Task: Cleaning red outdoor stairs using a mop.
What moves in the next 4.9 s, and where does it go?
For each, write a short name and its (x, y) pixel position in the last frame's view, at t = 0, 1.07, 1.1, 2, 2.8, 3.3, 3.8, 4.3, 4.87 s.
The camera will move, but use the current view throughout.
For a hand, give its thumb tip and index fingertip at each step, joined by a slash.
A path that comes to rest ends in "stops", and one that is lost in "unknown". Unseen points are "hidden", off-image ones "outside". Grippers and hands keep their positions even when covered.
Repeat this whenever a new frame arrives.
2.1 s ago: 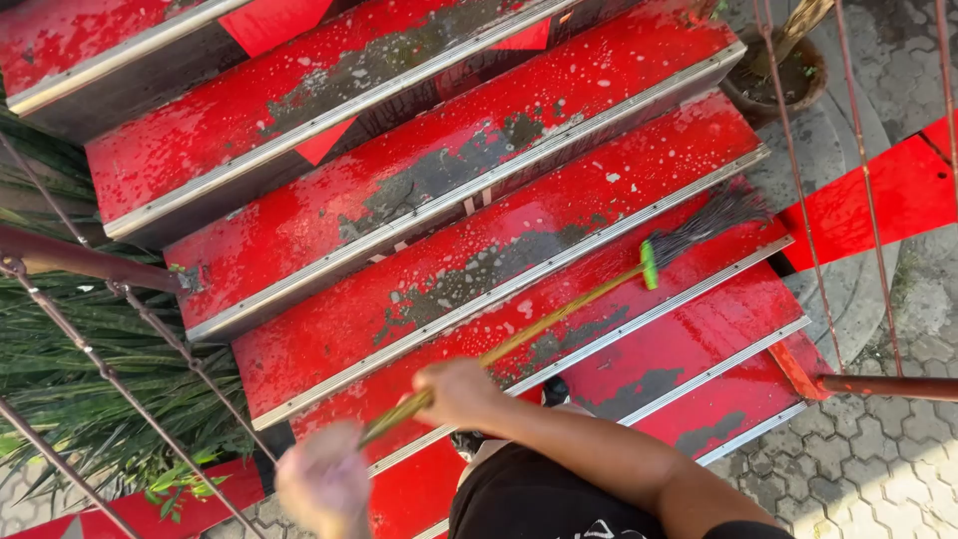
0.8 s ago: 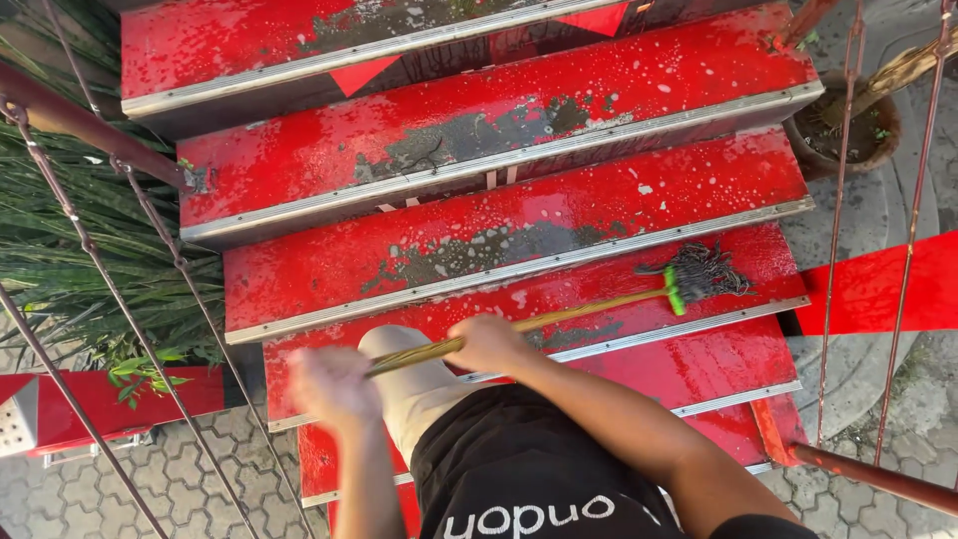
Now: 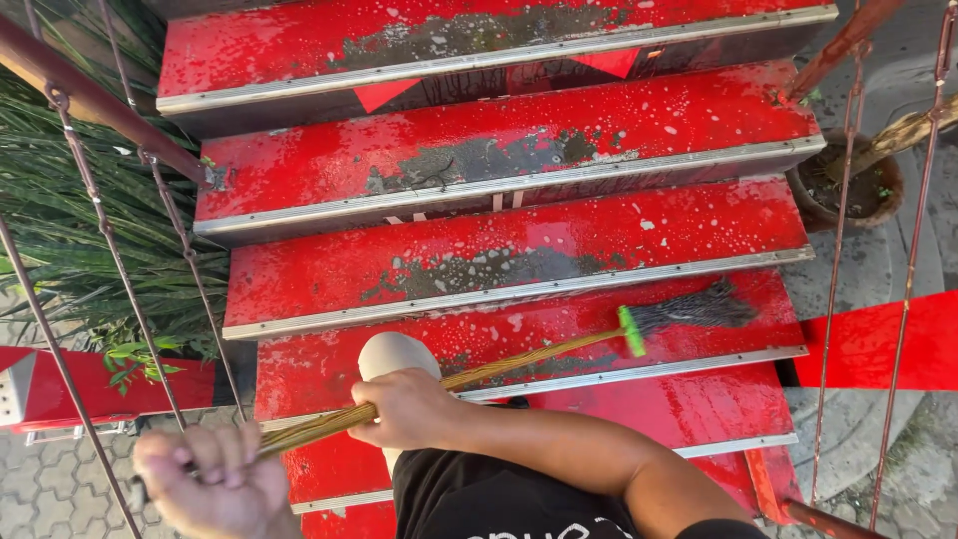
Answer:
string mop with yellow wooden handle and green clamp: (472, 376) (499, 355) (506, 348) (470, 355) (422, 317) (386, 302) (538, 263) (600, 295) (615, 306)
left hand: (134, 457)/(174, 467) (241, 397)/(262, 441) (260, 385)/(280, 427) (177, 432)/(211, 465) (229, 331)/(228, 358) (347, 309)/(362, 253) (535, 333)/(535, 294) (556, 314)/(551, 313) (590, 311)/(585, 315)
right hand: (360, 434)/(367, 413) (424, 381)/(439, 380) (430, 374)/(446, 374) (387, 386)/(381, 375) (380, 318)/(393, 330) (370, 294)/(378, 294) (492, 246)/(501, 262) (594, 276)/(595, 297) (687, 290)/(681, 313)

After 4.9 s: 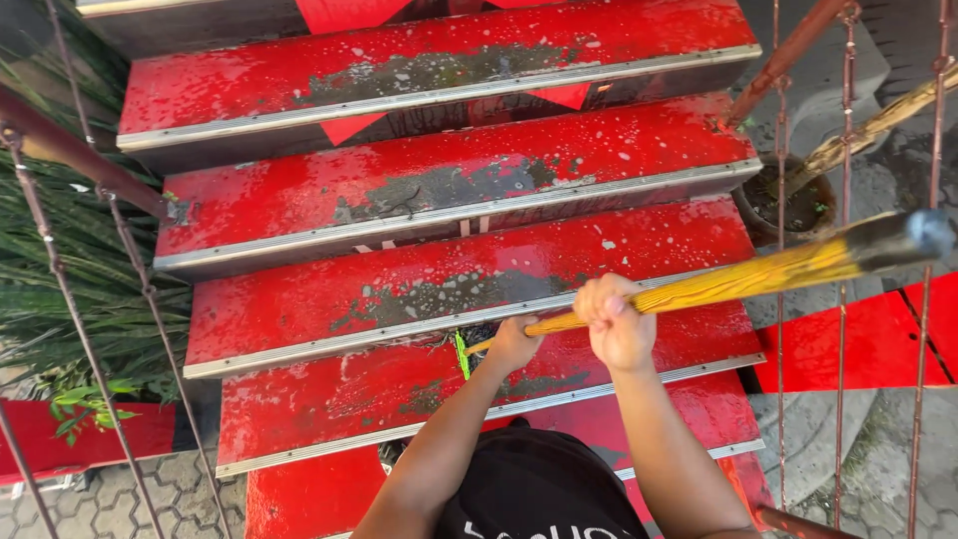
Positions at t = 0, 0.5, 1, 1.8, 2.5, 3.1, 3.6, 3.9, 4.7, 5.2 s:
string mop with yellow wooden handle and green clamp: (557, 323) (501, 344) (569, 319) (550, 330) (524, 334) (566, 346) (536, 355) (580, 344) (488, 381) (493, 383)
left hand: (543, 332)/(539, 336) (477, 349)/(473, 348) (554, 332)/(556, 335) (529, 321)/(540, 329) (496, 356)/(497, 354) (531, 361)/(534, 359) (518, 358)/(520, 352) (578, 344)/(581, 338) (463, 367)/(457, 376) (490, 386)/(483, 376)
right hand: (600, 302)/(600, 324) (521, 308)/(532, 335) (580, 281)/(593, 315) (546, 298)/(562, 332) (510, 300)/(526, 337) (587, 313)/(600, 353) (524, 334)/(541, 371) (534, 345)/(562, 379) (510, 366)/(524, 396) (497, 381)/(506, 396)

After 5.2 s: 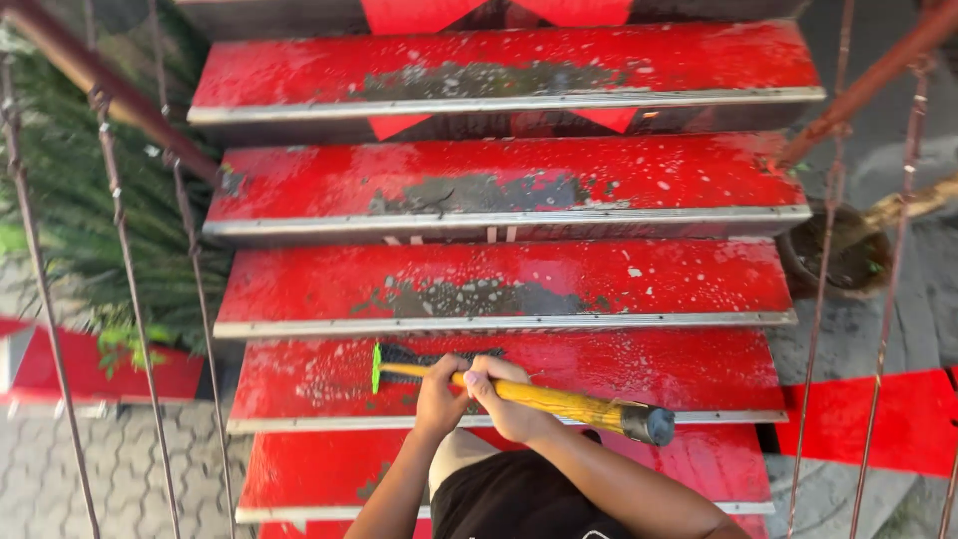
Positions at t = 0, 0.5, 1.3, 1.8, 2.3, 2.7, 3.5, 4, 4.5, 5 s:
string mop with yellow wooden handle and green clamp: (472, 382) (598, 391) (526, 384) (522, 373) (558, 394) (467, 392) (494, 397) (543, 379) (584, 401) (451, 394)
left hand: (472, 386)/(467, 375) (581, 378)/(567, 394) (522, 375)/(507, 383) (555, 382)/(550, 376) (601, 403)/(594, 401) (515, 393)/(503, 400) (535, 411)/(532, 400) (596, 386)/(590, 373) (635, 412)/(633, 396) (498, 390)/(490, 391)
right hand: (471, 378)/(478, 395) (909, 465)/(889, 472) (679, 402)/(668, 423) (674, 359)/(674, 387) (758, 400)/(758, 425) (590, 390)/(610, 415) (634, 407)/(642, 420) (746, 348)/(730, 377) (810, 394)/(795, 415) (575, 390)/(588, 410)

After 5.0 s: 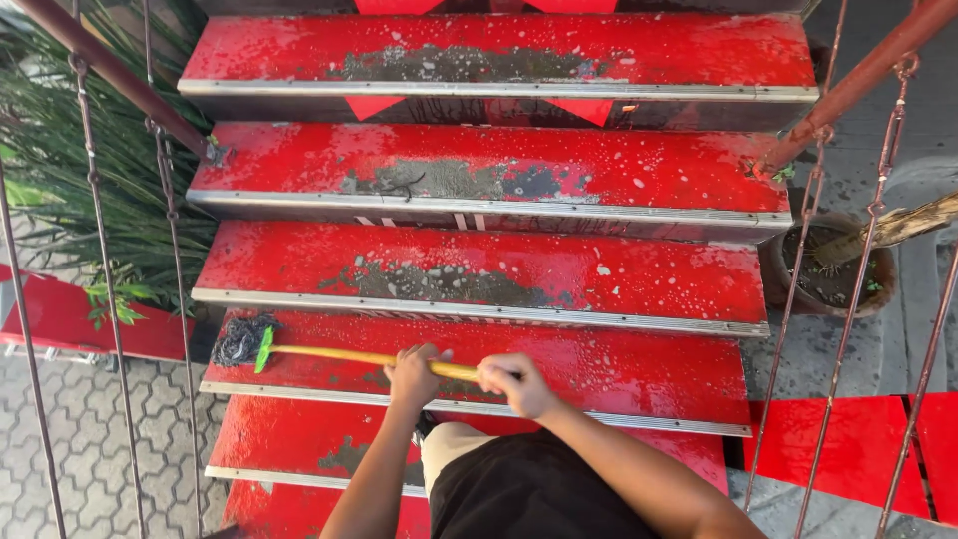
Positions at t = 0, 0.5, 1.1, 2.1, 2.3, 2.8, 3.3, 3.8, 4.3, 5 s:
string mop with yellow wooden handle and green clamp: (382, 359) (514, 373) (392, 356) (414, 355) (399, 360) (541, 389) (518, 400) (397, 395) (470, 365) (433, 290)
left hand: (445, 364)/(438, 365) (597, 401)/(588, 397) (458, 363)/(444, 364) (476, 367)/(476, 366) (469, 366)/(458, 376) (637, 402)/(629, 395) (589, 421)/(588, 415) (463, 397)/(450, 400) (536, 379)/(526, 378) (448, 356)/(442, 303)
right hand: (487, 369)/(497, 391) (760, 436)/(749, 453) (497, 379)/(510, 394) (554, 366)/(560, 389) (535, 363)/(542, 390) (916, 379)/(865, 410) (795, 428)/(780, 451) (511, 393)/(530, 410) (652, 396)/(640, 404) (404, 315)/(408, 313)

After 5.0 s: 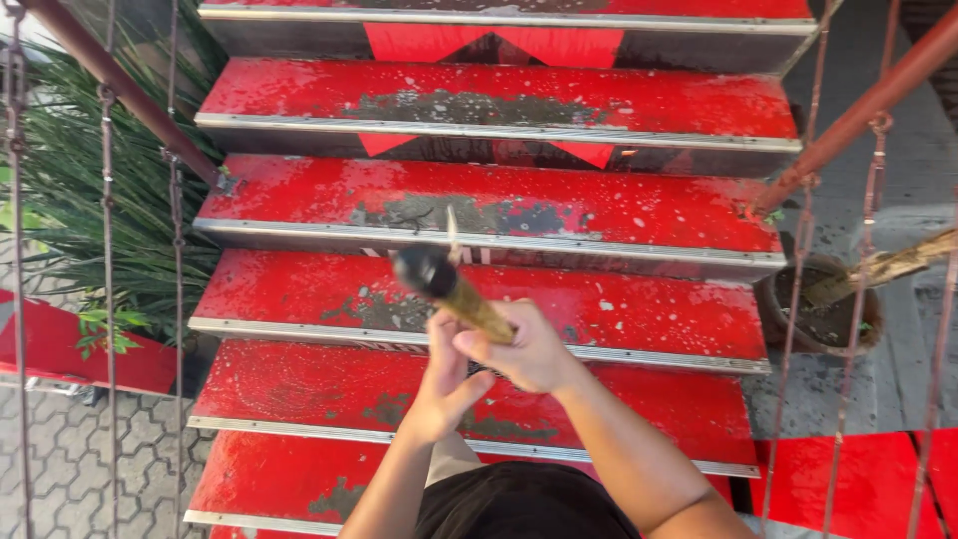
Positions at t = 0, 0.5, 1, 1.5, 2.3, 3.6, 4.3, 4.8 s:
string mop with yellow wooden handle and green clamp: (479, 317) (342, 385) (530, 373) (344, 356) (514, 382) (357, 340) (472, 366) (277, 346)
left hand: (490, 382)/(484, 329) (185, 386)/(220, 412) (450, 381)/(454, 389) (170, 329)/(204, 341) (400, 357)/(410, 376) (117, 297)/(137, 323) (336, 377)/(343, 384) (55, 371)/(75, 375)
right hand: (458, 342)/(460, 340) (342, 407)/(358, 407) (510, 381)/(520, 377) (330, 371)/(341, 377) (475, 383)/(490, 389) (297, 356)/(313, 359) (429, 374)/(440, 385) (215, 367)/(240, 374)

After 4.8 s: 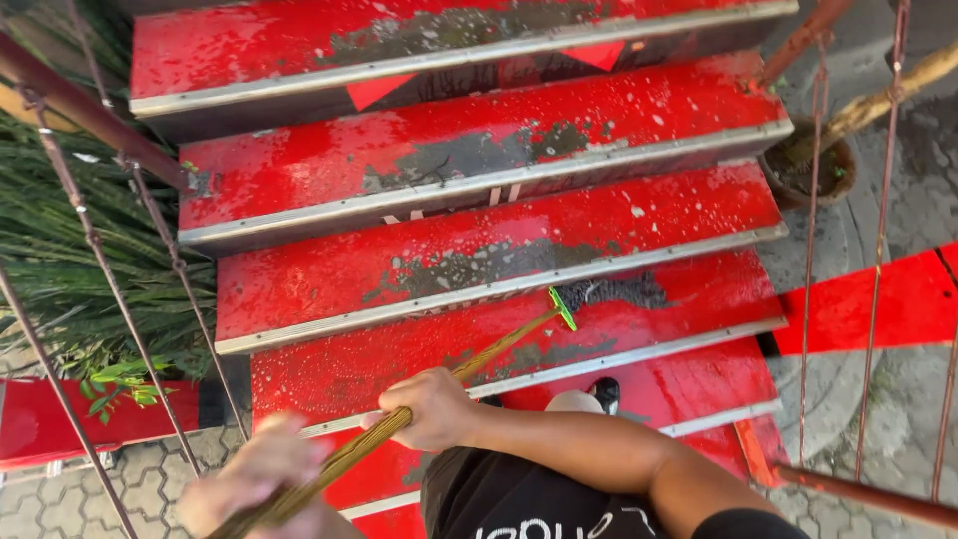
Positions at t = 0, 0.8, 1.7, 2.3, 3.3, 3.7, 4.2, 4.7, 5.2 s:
string mop with yellow wooden handle and green clamp: (457, 377) (471, 356) (643, 284) (611, 326) (453, 358) (643, 326) (477, 372) (580, 320) (690, 328)
left hand: (273, 495)/(284, 489) (461, 340)/(475, 362) (620, 303)/(607, 311) (559, 336)/(561, 330) (478, 344)/(469, 352) (646, 330)/(640, 321) (490, 377)/(480, 366) (601, 320)/(594, 309) (682, 337)/(687, 321)
right hand: (375, 420)/(405, 418) (456, 368)/(468, 366) (639, 286)/(656, 294) (837, 306)/(814, 306) (570, 352)/(581, 358) (881, 286)/(848, 305) (603, 354)/(612, 365) (762, 259)/(758, 284) (936, 292)/(916, 310)

